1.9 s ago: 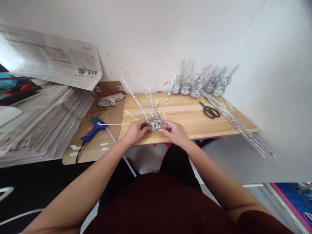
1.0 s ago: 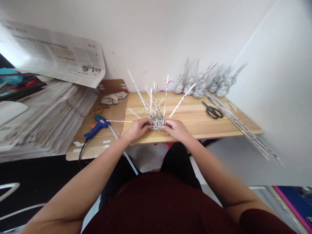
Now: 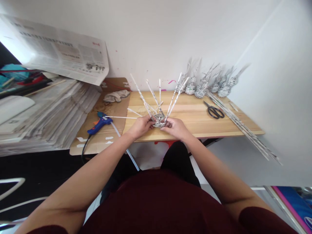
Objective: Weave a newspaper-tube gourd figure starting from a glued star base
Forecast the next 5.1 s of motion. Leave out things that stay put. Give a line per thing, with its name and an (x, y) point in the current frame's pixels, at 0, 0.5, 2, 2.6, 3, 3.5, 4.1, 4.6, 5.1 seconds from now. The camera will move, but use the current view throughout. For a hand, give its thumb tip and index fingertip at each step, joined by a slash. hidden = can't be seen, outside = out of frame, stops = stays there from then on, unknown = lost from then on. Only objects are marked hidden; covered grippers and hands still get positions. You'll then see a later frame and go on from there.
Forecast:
left hand: (154, 122)/(155, 123) (155, 123)/(155, 123) (154, 128)/(155, 127) stops

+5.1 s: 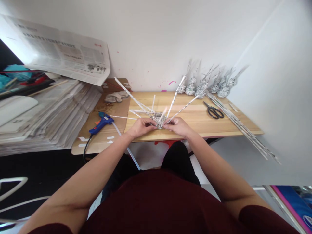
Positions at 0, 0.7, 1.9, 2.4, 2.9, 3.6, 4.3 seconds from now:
woven newspaper-tube base with spokes: (159, 120) (143, 100) hidden (81, 90) (99, 98) (100, 95) (132, 111)
blue hot glue gun: (104, 121) (104, 121) hidden (112, 117) (129, 117) (156, 117) (172, 131)
left hand: (158, 128)/(157, 126) (145, 107)/(142, 108) unknown
right hand: (163, 127)/(164, 126) (151, 136)/(151, 139) unknown

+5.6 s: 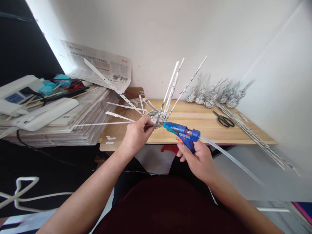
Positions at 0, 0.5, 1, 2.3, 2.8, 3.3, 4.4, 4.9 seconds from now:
woven newspaper-tube base with spokes: (156, 118) (157, 119) (157, 119) (140, 99) (142, 106) (156, 115) (162, 118) (161, 119)
blue hot glue gun: (184, 135) (182, 135) (181, 136) (146, 122) hidden hidden (126, 123) (126, 123)
left hand: (154, 128)/(152, 127) (154, 128)/(152, 127) (153, 128)/(153, 128) (136, 112)/(132, 111) (138, 117)/(134, 116) (152, 124)/(150, 122) (158, 127)/(157, 126) (157, 128)/(157, 128)
right hand: (179, 144)/(177, 140) (178, 145)/(176, 141) (178, 144)/(177, 140) (140, 124)/(140, 129) (130, 129)/(132, 131) (161, 119)/(160, 114) (163, 123)/(164, 124) (163, 124)/(164, 124)

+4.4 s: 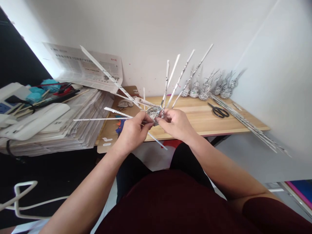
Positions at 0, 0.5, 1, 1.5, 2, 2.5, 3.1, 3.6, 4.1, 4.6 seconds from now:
woven newspaper-tube base with spokes: (155, 114) (155, 115) (156, 116) (157, 116) (160, 118) (162, 124) (166, 123) stops
left hand: (152, 124)/(151, 123) (152, 125)/(152, 124) (152, 126)/(152, 126) (153, 126)/(153, 126) (151, 125)/(158, 117) (154, 146)/(164, 141) (160, 144)/(162, 142) (161, 131)/(162, 123) (161, 128)/(161, 128) (161, 134)/(165, 130)
right hand: (157, 119)/(158, 120) (156, 120)/(158, 121) (156, 121)/(158, 123) (159, 122)/(159, 123) (163, 120)/(165, 122) (170, 124)/(171, 125) (175, 127)/(174, 122) (170, 133)/(167, 128) (169, 129)/(168, 130) (170, 129)/(168, 130)

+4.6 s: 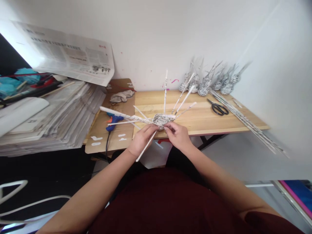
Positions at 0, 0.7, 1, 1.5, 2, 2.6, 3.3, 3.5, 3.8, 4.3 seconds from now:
left hand: (156, 133)/(160, 129) (142, 121)/(142, 120) (136, 116)/(139, 118) (149, 122)/(149, 119) (155, 127)/(158, 124) (158, 125)/(160, 125) (158, 126)/(159, 128) (159, 127)/(161, 127) (159, 128)/(161, 128) (161, 129)/(163, 129)
right hand: (165, 128)/(163, 128) (166, 128)/(164, 128) (167, 127)/(164, 127) (165, 126)/(162, 125) (164, 126)/(161, 127) (161, 128)/(163, 123) (163, 129)/(162, 130) (163, 128)/(164, 130) (165, 130)/(162, 127) (174, 116)/(172, 114)

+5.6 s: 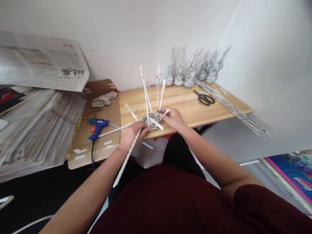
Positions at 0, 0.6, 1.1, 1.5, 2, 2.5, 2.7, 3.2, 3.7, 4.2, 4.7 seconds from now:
left hand: (149, 129)/(149, 130) (149, 130)/(148, 129) (148, 130)/(147, 129) (147, 130)/(147, 129) (147, 131)/(147, 130) (149, 131)/(149, 131) (148, 131)/(149, 132) (149, 132)/(149, 132) (149, 130)/(150, 130) (152, 128)/(153, 128) (153, 126)/(155, 125)
right hand: (159, 115)/(158, 113) (159, 129)/(158, 125) (158, 130)/(158, 125) (156, 130)/(158, 126) (159, 125)/(160, 126) (158, 127)/(160, 127) (158, 126)/(158, 125) (159, 125)/(158, 124) (159, 127)/(159, 127) (164, 118)/(165, 115) (155, 129)/(152, 126)

